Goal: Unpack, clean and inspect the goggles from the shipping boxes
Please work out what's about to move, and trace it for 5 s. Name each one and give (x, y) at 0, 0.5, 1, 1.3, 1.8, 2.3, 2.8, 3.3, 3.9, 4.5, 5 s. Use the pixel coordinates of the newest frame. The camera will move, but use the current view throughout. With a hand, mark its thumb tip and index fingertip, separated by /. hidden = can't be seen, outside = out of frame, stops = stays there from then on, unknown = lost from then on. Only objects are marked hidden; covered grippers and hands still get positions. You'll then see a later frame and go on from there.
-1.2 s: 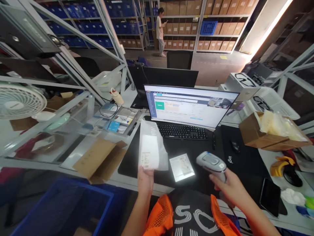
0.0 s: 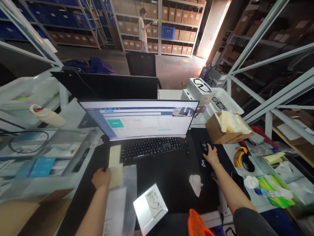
yellow sticker sheet: (115, 166) (115, 166) (120, 183) (127, 209) (137, 214) (130, 222) (111, 222) (113, 219) (95, 181) (110, 157) (111, 159)
right hand: (205, 154)/(208, 145) (202, 152)/(206, 142) (183, 172)/(180, 170) (148, 235)/outside outside (161, 230)/(162, 234) (155, 208)/(154, 210) (152, 208)/(150, 210) (174, 197)/(178, 184) (182, 199)/(184, 189) (179, 198)/(179, 190)

